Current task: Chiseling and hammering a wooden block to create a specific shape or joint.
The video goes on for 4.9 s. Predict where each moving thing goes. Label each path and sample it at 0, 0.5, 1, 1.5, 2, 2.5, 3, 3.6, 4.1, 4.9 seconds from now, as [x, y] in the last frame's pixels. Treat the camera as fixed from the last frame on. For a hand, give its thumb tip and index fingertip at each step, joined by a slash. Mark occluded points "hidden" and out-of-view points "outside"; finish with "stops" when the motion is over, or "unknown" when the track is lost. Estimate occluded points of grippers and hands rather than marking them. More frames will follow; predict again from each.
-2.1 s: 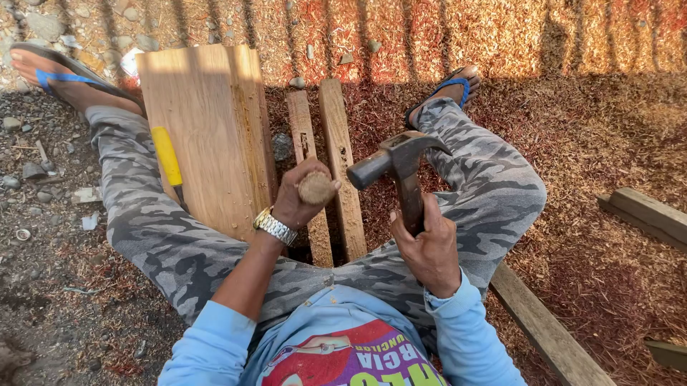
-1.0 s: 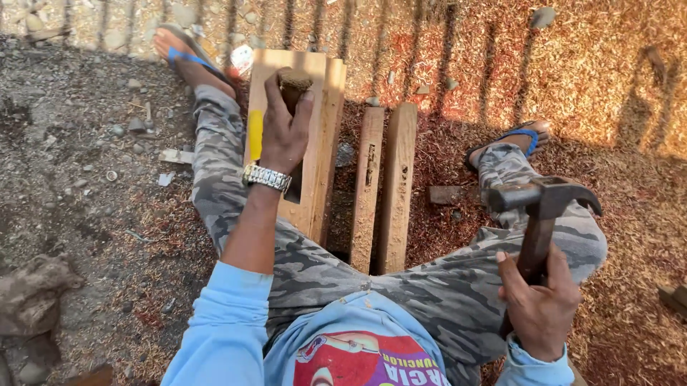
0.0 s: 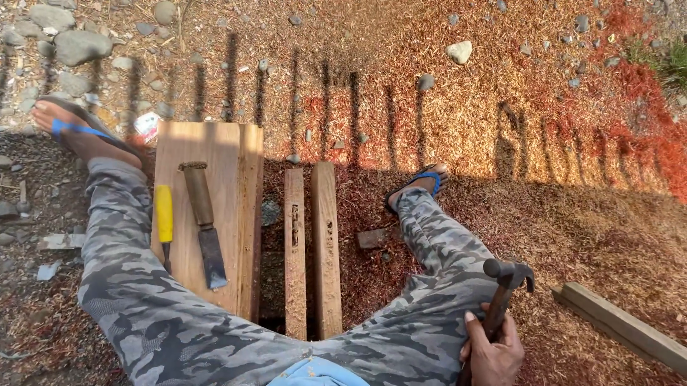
claw hammer with dark wooden handle: [502, 298] [521, 305] [501, 301] [491, 302] [505, 289] [486, 290] [430, 285] [410, 281] [335, 229] [376, 232]
narrow chisel with yellow handle: [164, 225] [164, 225] [164, 225] [164, 225] [170, 215] [173, 217] [298, 194] [305, 201] [309, 201] [314, 201]
left hand: [119, 104]/[49, 106] [124, 105]/[62, 120] [150, 169]/[87, 175] [210, 235]/[201, 234] [170, 209]/[166, 199] [197, 203]/[172, 191] [329, 192]/[314, 195] [334, 203]/[315, 208] [334, 217]/[326, 212] [333, 195]/[322, 202]
right hand: [469, 315]/[481, 309] [487, 321]/[504, 318] [468, 322]/[480, 317] [464, 318]/[477, 312] [479, 311]/[508, 310] [463, 315]/[479, 306] [403, 308]/[423, 298] [387, 305]/[407, 291] [340, 260]/[361, 228] [365, 264]/[382, 231]

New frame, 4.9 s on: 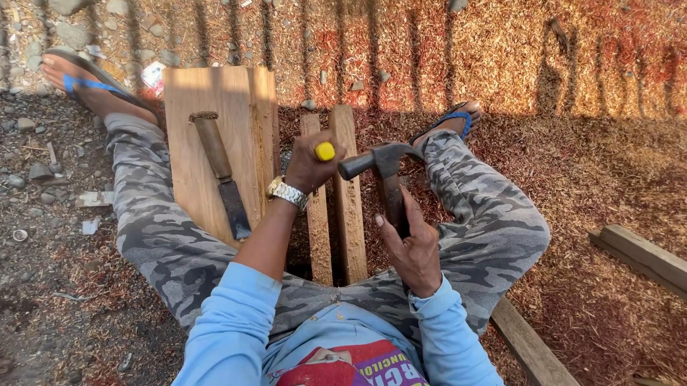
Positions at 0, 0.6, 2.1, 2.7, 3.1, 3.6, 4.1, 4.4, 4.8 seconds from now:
claw hammer with dark wooden handle: [390, 184] [418, 197] [364, 177] [356, 183] [411, 205] [418, 205] [426, 207] [374, 182] [432, 209]
narrow chisel with yellow handle: [324, 153] [301, 138] hidden [330, 175] [330, 137] [330, 142] [344, 161] [345, 167] [340, 146]
left hand: [345, 146]/[333, 155] [335, 132]/[319, 142] [352, 157]/[343, 147] [345, 175]/[344, 166] [357, 144]/[347, 122] [357, 141]/[341, 139] [369, 160]/[348, 159] [361, 165]/[358, 155] [366, 146]/[344, 146]
right hand: [379, 218]/[396, 183] [401, 229]/[421, 198] [362, 208]/[383, 172] [359, 224]/[372, 182] [396, 235]/[419, 201] [401, 239]/[424, 205] [394, 233]/[430, 196] [370, 221]/[392, 179] [398, 233]/[447, 200]

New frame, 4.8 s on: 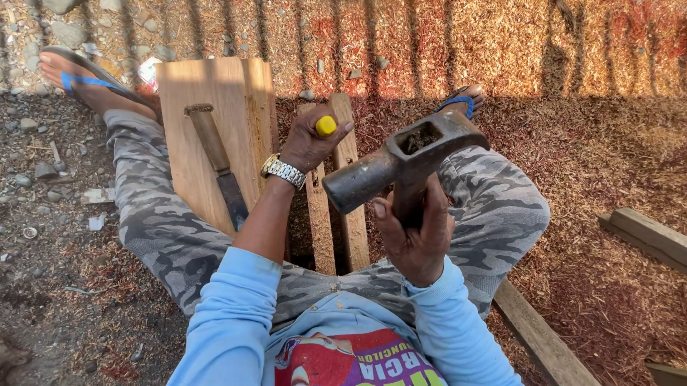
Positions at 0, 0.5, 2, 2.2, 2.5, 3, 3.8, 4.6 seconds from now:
claw hammer with dark wooden handle: [410, 180] [445, 157] [382, 167] [405, 163] [411, 177] [406, 191] [369, 192] [327, 167]
narrow chisel with yellow handle: [324, 129] [329, 117] [313, 179] [308, 130] [301, 108] [277, 137] [291, 145] [304, 135]
left hand: [351, 128]/[329, 129] [356, 117]/[339, 116] [343, 169]/[321, 176] [334, 117]/[318, 128] [328, 99]/[316, 112] [306, 126]/[296, 130] [318, 132]/[306, 143] [338, 141]/[327, 132]
right hand: [379, 207]/[424, 169] [404, 182]/[453, 140] [371, 199]/[385, 163] [389, 197]/[405, 161] [396, 210]/[415, 175] [389, 226]/[407, 189] [362, 226]/[377, 185] [332, 197]/[335, 151]

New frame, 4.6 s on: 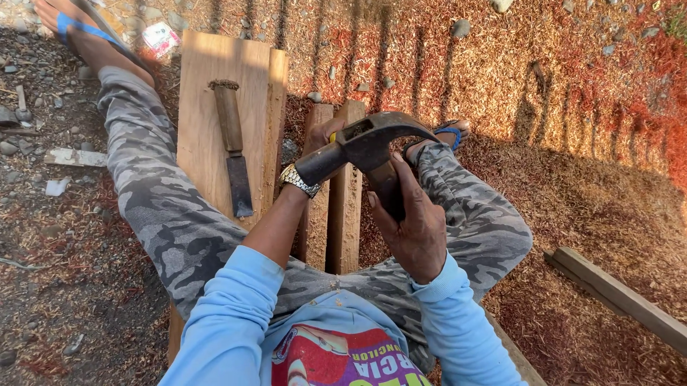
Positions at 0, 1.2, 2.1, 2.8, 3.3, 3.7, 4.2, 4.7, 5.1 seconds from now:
claw hammer with dark wooden handle: [378, 169] [395, 198] [404, 191] [345, 158] [344, 168] [342, 166] [403, 180] [437, 182] [367, 158]
narrow chisel with yellow handle: [332, 138] [336, 214] [320, 138] [319, 152] [321, 156] [323, 160] [325, 164] [348, 138] [341, 139]
left hand: [363, 151]/[353, 140] [356, 217]/[359, 194] [349, 133]/[332, 141] [344, 145]/[336, 131] [345, 150]/[342, 142] [346, 143]/[339, 143] [344, 170]/[334, 165] [375, 146]/[355, 148] [358, 148]/[356, 145]
right hand: [371, 198]/[395, 156] [382, 214]/[409, 187] [387, 213]/[416, 178] [358, 197]/[365, 150] [360, 205]/[363, 157] [354, 202]/[362, 159] [393, 207]/[408, 196] [414, 205]/[432, 195] [372, 198]/[385, 185]

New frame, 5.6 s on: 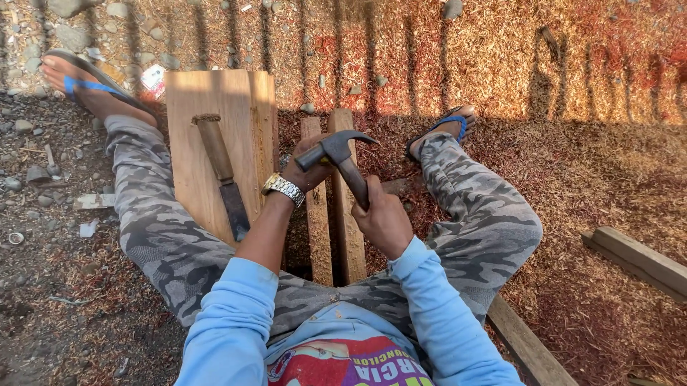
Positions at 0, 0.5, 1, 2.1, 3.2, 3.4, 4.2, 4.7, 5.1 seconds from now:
claw hammer with dark wooden handle: [347, 168] [381, 160] [375, 182] [344, 163] [387, 170] [390, 179] [426, 175] [375, 160] [373, 173]
narrow chisel with yellow handle: [317, 142] [309, 144] [314, 148] [319, 157] [315, 135] [330, 148] [323, 142] [318, 145] [323, 203]
left hand: [338, 158]/[342, 140] [329, 144]/[321, 144] [341, 144]/[325, 150] [338, 156]/[338, 145] [347, 136]/[326, 141] [354, 149]/[336, 150] [348, 144]/[332, 148] [337, 150]/[332, 147] [347, 211]/[332, 208]
right hand: [358, 202]/[368, 186] [370, 197]/[387, 185] [362, 207]/[380, 198] [357, 201]/[367, 184] [381, 201]/[396, 188] [381, 202]/[397, 188] [377, 178]/[400, 166] [355, 183]/[372, 178] [363, 209]/[373, 198]

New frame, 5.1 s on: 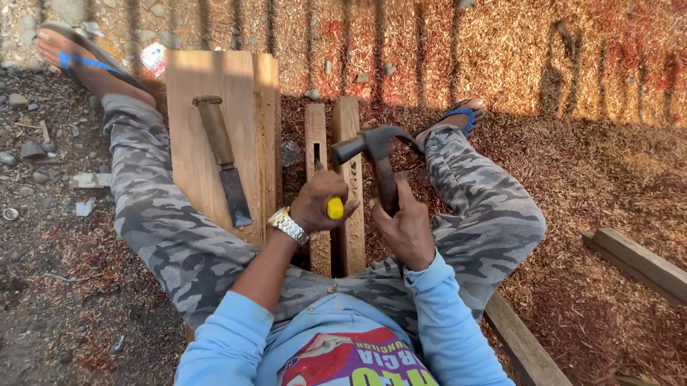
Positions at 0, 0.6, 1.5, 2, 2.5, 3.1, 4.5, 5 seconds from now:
claw hammer with dark wooden handle: [383, 169] [534, 237] [542, 215] [536, 208] [541, 208] [537, 204] [543, 205] [543, 207]
narrow chisel with yellow handle: [331, 197] [321, 93] [321, 93] [326, 149] [321, 117] [317, 143] [308, 117] [321, 109]
left hand: [354, 206]/[339, 203] [345, 73]/[336, 90] [328, 58]/[327, 75] [346, 142]/[335, 141] [333, 105]/[330, 110] [332, 130]/[331, 138] [309, 98]/[323, 106] [326, 92]/[335, 98]
right hand: [372, 206]/[383, 195] [496, 239]/[508, 233] [504, 222]/[513, 221] [499, 218]/[506, 217] [504, 220]/[510, 220] [502, 214]/[508, 215] [507, 218]/[513, 217] [508, 218]/[514, 217]

